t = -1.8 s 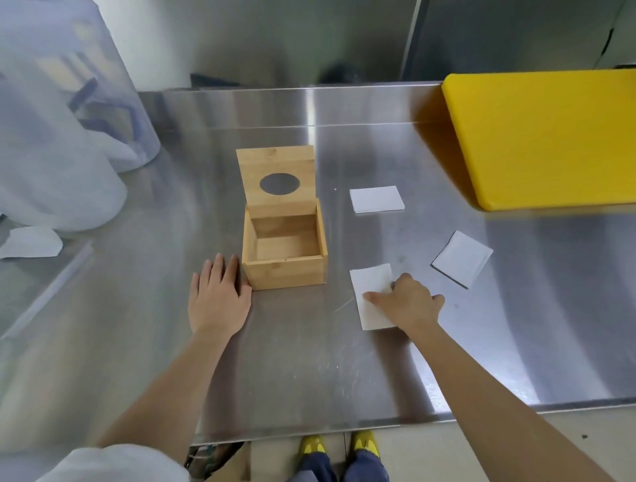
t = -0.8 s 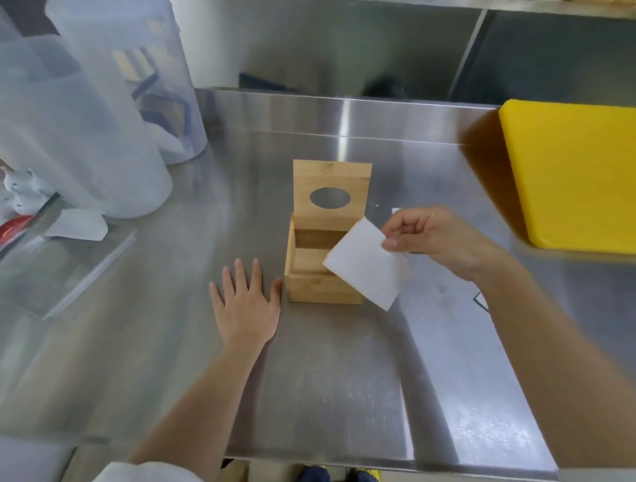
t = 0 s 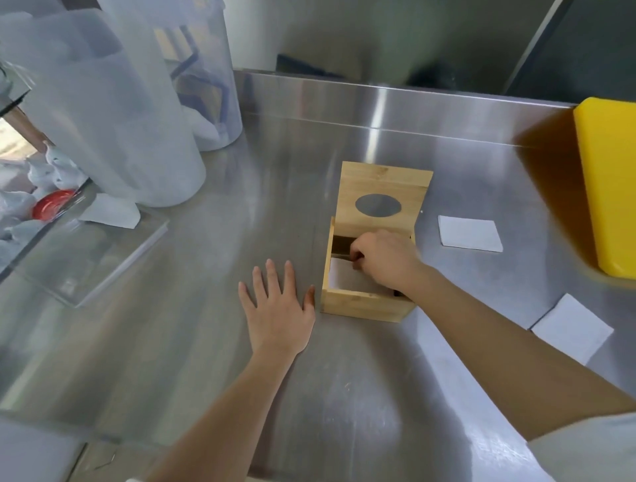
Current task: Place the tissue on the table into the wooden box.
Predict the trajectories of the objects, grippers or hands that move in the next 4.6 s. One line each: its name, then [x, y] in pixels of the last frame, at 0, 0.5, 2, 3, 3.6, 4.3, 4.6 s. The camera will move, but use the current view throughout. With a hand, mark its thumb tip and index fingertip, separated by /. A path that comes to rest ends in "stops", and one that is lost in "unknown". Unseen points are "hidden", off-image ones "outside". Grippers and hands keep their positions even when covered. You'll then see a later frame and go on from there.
white folded tissue: [573, 329] [573, 329] [472, 282] [356, 278] [362, 280] stops
left hand: [309, 286]/[286, 258] [308, 289]/[288, 261] [303, 291]/[285, 268] [307, 290]/[286, 267] [307, 291]/[285, 271] stops
right hand: [359, 255]/[352, 256] [386, 236]/[382, 234] [487, 274]/[488, 276] [361, 260]/[360, 264] [402, 213]/[398, 222] [468, 231]/[458, 209] [465, 229]/[466, 223]

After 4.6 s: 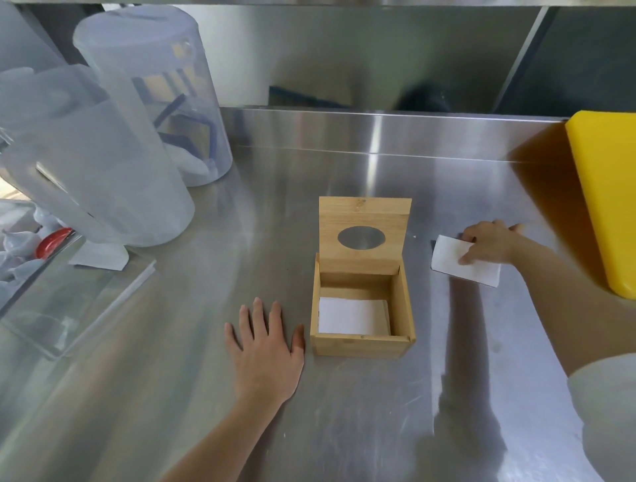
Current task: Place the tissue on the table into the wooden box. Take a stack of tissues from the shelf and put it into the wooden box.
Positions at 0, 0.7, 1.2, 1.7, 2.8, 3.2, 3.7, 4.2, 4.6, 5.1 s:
white folded tissue: [466, 261] [437, 297] [352, 327] [336, 321] hidden hidden hidden hidden hidden hidden
stack of white tissues: hidden hidden outside outside outside outside outside outside [416, 43] [422, 78]
left hand: [296, 329]/[275, 311] [296, 327]/[275, 307] [296, 325]/[275, 299] [298, 324]/[275, 298] outside outside outside outside outside/[396, 25] [421, 28]/[411, 51]
right hand: [461, 253]/[462, 247] [438, 263]/[439, 280] [351, 303]/[353, 308] [346, 298]/[353, 299] outside outside outside outside outside [475, 19]/[458, 34]

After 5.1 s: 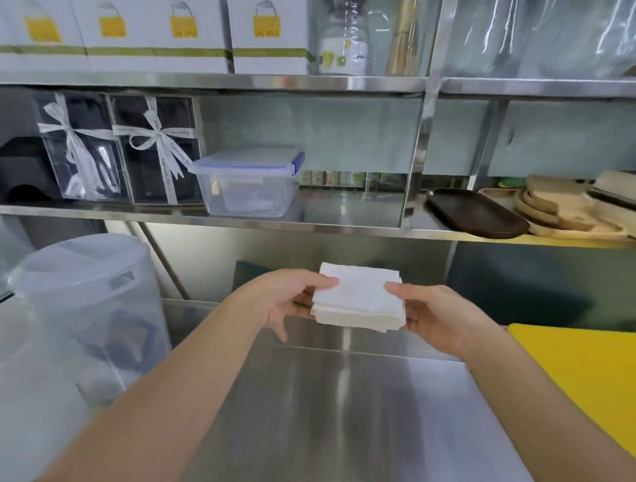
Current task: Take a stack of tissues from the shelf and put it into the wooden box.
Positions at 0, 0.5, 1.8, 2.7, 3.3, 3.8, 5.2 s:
stack of white tissues: [359, 295] [322, 429] outside outside outside outside outside
left hand: [338, 288]/[334, 298] [286, 449]/[278, 442] outside outside outside outside outside
right hand: [383, 289]/[373, 292] [354, 478]/[347, 455] outside outside outside outside outside

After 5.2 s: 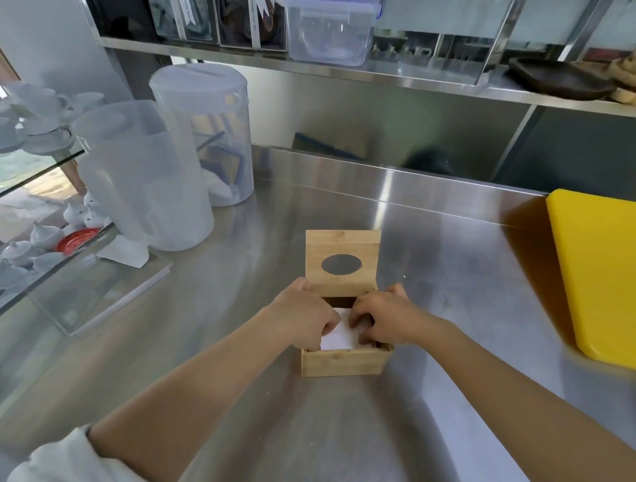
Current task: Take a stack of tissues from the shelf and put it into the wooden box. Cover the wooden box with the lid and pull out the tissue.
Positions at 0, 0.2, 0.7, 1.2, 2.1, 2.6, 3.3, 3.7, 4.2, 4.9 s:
wooden lid with oval hole: [342, 261] [342, 261] [344, 262] [350, 284] [345, 314] stops
left hand: [318, 332]/[321, 329] [340, 325]/[335, 318] [315, 290]/[322, 280] [316, 291]/[325, 270] [321, 314]/[330, 287] [366, 329]/[342, 275] stops
right hand: [357, 332]/[347, 324] [353, 322]/[348, 320] [365, 288]/[357, 268] [381, 299]/[368, 278] [373, 324]/[358, 301] [372, 324]/[357, 301] [356, 309]/[333, 306] [356, 326]/[338, 308] [347, 303]/[339, 303] [349, 306]/[343, 309]

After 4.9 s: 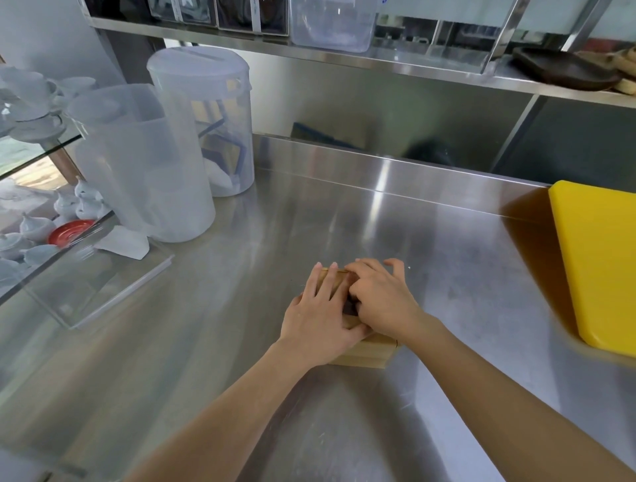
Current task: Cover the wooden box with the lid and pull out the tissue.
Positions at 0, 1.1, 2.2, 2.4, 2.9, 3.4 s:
white tissue sheet: hidden [343, 304] [351, 294] [352, 293] [354, 290] [360, 295]
left hand: [373, 320]/[353, 268] [349, 313]/[344, 305] [343, 283]/[337, 277] [342, 293]/[335, 291] [333, 287]/[333, 282] [359, 304]/[347, 297]
right hand: [358, 297]/[351, 300] [349, 302]/[338, 304] [363, 301]/[369, 292] [369, 299]/[373, 301] [372, 290]/[374, 295] [374, 292]/[376, 295]

